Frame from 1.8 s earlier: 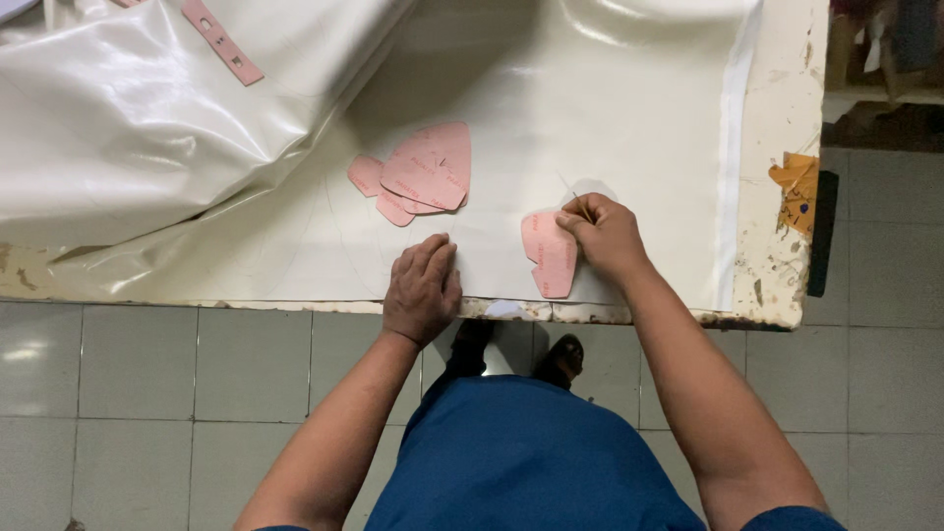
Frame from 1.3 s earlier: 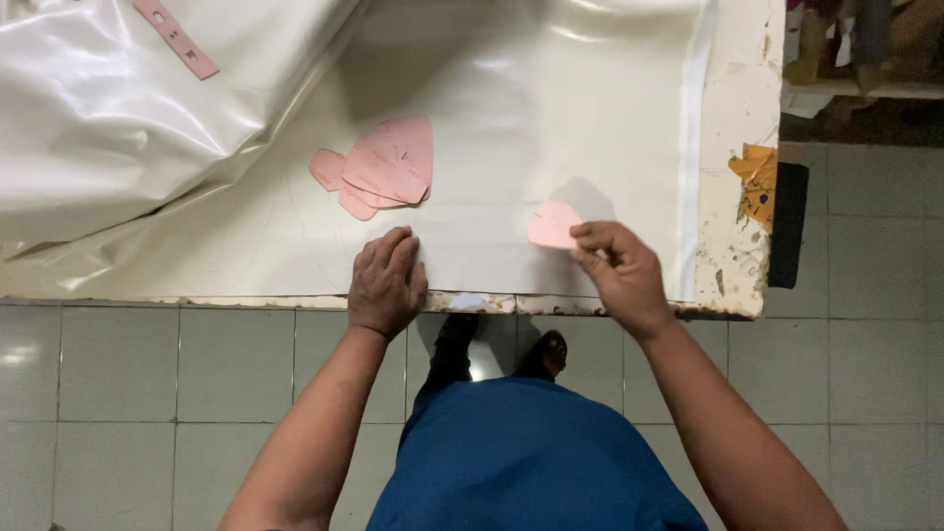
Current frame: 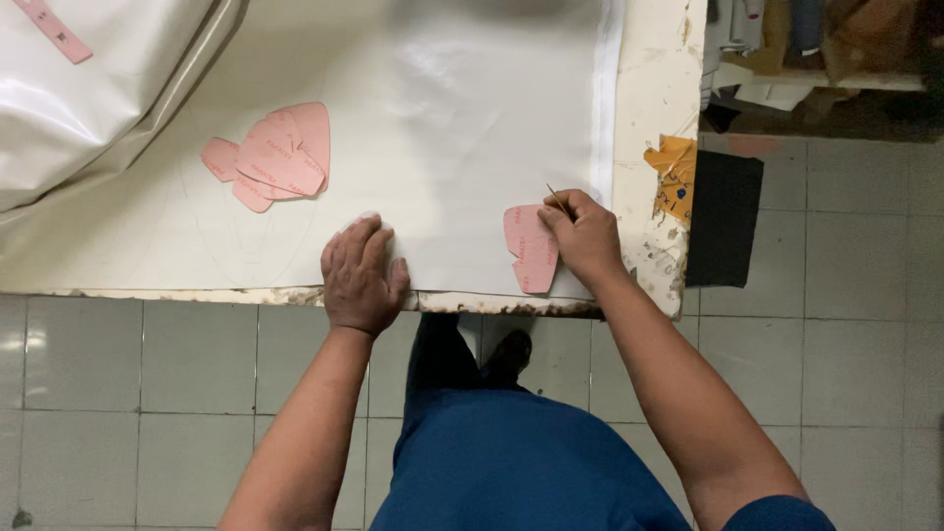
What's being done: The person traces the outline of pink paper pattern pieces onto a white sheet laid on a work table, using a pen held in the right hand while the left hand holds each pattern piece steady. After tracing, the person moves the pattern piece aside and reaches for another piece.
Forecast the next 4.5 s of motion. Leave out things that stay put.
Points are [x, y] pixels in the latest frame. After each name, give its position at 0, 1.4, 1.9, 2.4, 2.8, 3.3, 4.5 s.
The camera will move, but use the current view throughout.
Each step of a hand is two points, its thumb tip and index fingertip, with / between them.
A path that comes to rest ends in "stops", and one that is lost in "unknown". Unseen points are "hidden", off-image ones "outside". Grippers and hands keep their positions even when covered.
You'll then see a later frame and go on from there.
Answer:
thin pen: [558, 201] hidden hidden hidden hidden hidden [597, 207]
left hand: [400, 262]/[388, 231] [526, 279]/[524, 231] [527, 277]/[525, 230] [528, 277]/[526, 229] [527, 277]/[525, 230] [526, 278]/[526, 230] [553, 277]/[537, 240]
right hand: [545, 211]/[548, 205] [576, 275]/[573, 256] [572, 280]/[570, 255] [571, 279]/[569, 254] [570, 279]/[569, 254] [570, 279]/[568, 256] [598, 227]/[596, 196]

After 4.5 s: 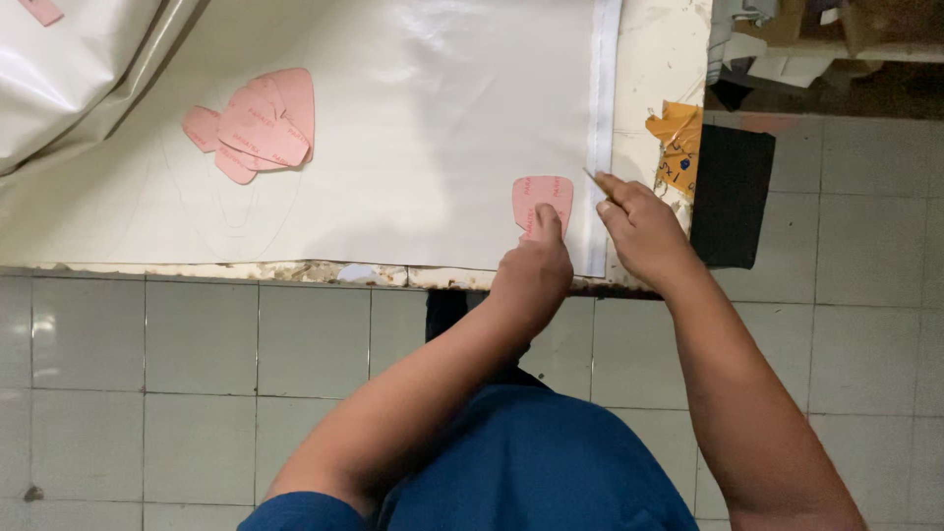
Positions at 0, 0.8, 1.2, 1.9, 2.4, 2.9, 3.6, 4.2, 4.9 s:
thin pen: [597, 181] [569, 180] [573, 206] [582, 253] hidden hidden hidden hidden hidden
left hand: [552, 256]/[536, 218] [526, 258]/[532, 216] [503, 243]/[496, 211] [512, 261]/[517, 245] [508, 264]/[521, 237] [528, 235]/[532, 219] [529, 247]/[524, 201] stops
right hand: [598, 202]/[597, 170] [561, 206]/[572, 171] [564, 261]/[570, 251] [573, 262]/[574, 245] [564, 264]/[572, 234] [573, 261]/[580, 233] [564, 259]/[571, 221] [567, 259]/[568, 228] [566, 262]/[567, 230]

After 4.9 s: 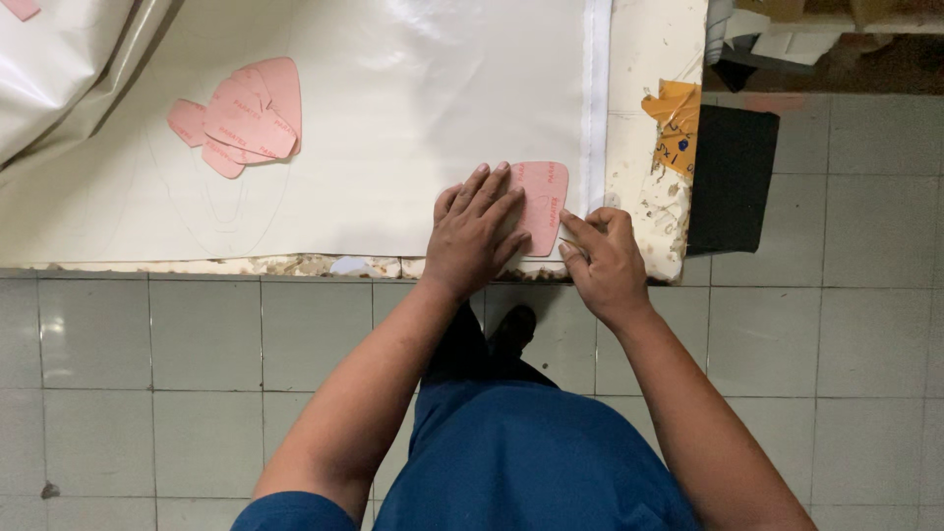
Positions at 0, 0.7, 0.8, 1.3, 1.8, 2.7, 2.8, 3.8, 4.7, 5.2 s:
thin pen: hidden [597, 173] [574, 158] [528, 181] [523, 153] [573, 230] [563, 254] [532, 238] [543, 225] [584, 213]
left hand: [523, 235]/[516, 191] [540, 234]/[536, 214] [550, 238]/[542, 211] [555, 261]/[560, 240] [559, 238]/[549, 200] [527, 223]/[535, 214] [524, 222]/[536, 214] [523, 213]/[533, 217] [519, 210]/[535, 214] [524, 219]/[535, 215]
right hand: [564, 249]/[565, 217] [593, 194]/[601, 180] [569, 188]/[577, 164] [515, 192]/[520, 194] [513, 160]/[517, 158] [576, 234]/[577, 230] [571, 260]/[571, 255] [533, 236]/[535, 228] [541, 227]/[542, 219] [582, 223]/[577, 215]

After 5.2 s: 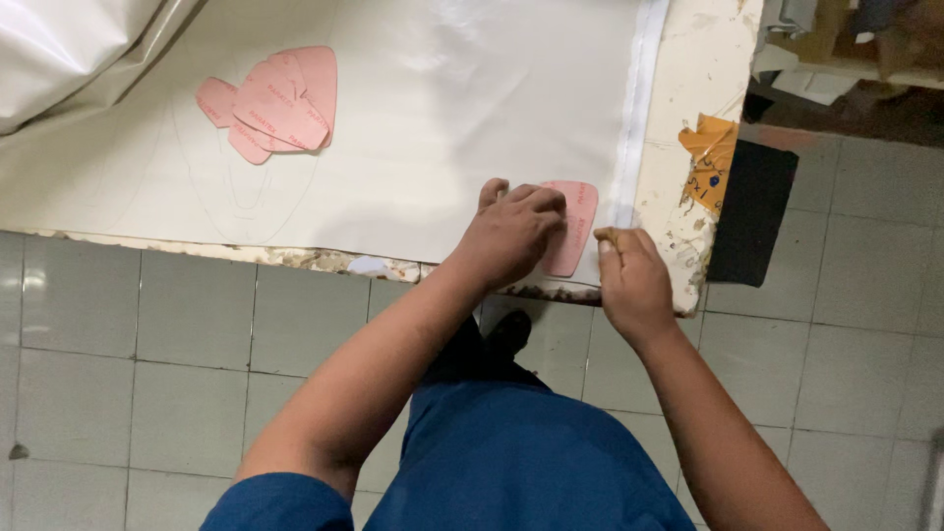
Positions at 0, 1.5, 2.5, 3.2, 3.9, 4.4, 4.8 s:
small notched pink pattern piece: [571, 224] [511, 221] stops
left hand: [544, 234]/[556, 231] [487, 260]/[492, 205] [481, 260]/[490, 213] [482, 256]/[490, 214] [484, 263]/[500, 230] stops
right hand: [602, 244]/[597, 236] [548, 273]/[541, 255] [537, 280]/[533, 257] stops

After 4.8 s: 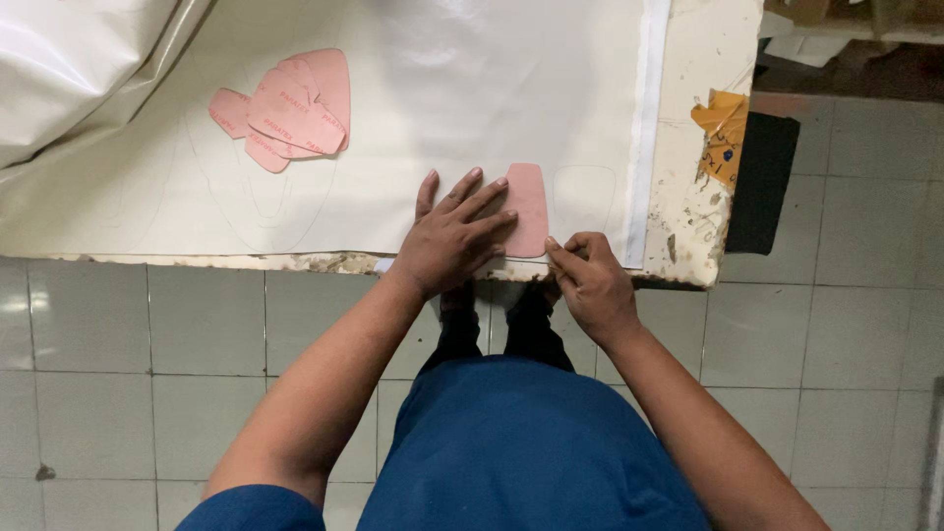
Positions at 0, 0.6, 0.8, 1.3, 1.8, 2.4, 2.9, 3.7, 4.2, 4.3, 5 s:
small notched pink pattern piece: [524, 211] [517, 205] [528, 185] [518, 201] [517, 206] [525, 195] [529, 198] [534, 210] [537, 205] [536, 204] [535, 192]
thin pen: hidden [544, 182] [497, 213] [507, 197] [517, 190] [529, 152] [554, 161] [561, 257] [513, 261] [517, 260] [499, 233]
left hand: [497, 252]/[512, 216] [540, 262]/[534, 230] [546, 272]/[550, 249] [539, 266]/[532, 249] [534, 256]/[530, 218] [531, 262]/[534, 210] [531, 261]/[523, 237] [509, 223]/[515, 221] [515, 221]/[516, 219] [513, 226]/[517, 220] [559, 284]/[570, 256]
right hand: [551, 264]/[545, 243] [532, 195]/[530, 194] [492, 216]/[498, 219] [508, 201]/[509, 201] [517, 193]/[516, 189] [528, 157]/[530, 152] [556, 163]/[562, 159] [564, 265]/[568, 259] [522, 274]/[516, 264] [522, 272]/[523, 265] [501, 243]/[505, 237]

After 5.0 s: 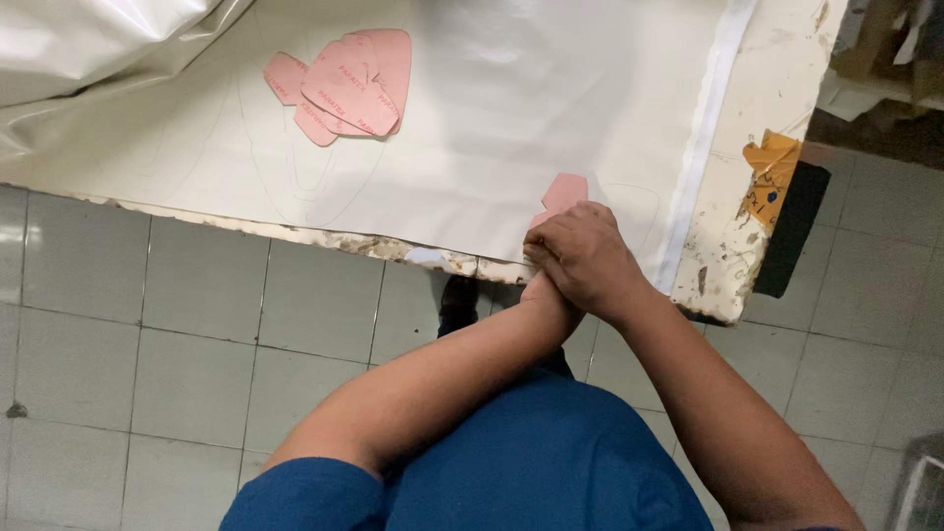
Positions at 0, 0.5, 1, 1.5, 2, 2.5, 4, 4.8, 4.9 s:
small notched pink pattern piece: [562, 204] [559, 218] [545, 182] [511, 198] [504, 194] [510, 202] stops
left hand: [572, 298]/[587, 271] [551, 275]/[543, 250] [505, 254]/[512, 223] [486, 243]/[487, 200] [479, 239]/[479, 184] [485, 245]/[484, 195] [487, 243]/[499, 201] [481, 246]/[494, 206] [490, 245]/[500, 211]
right hand: [532, 251]/[536, 245] [594, 192]/[593, 165] [575, 212]/[593, 199] [529, 253]/[534, 219] [523, 252]/[525, 216] [524, 263]/[530, 234] stops

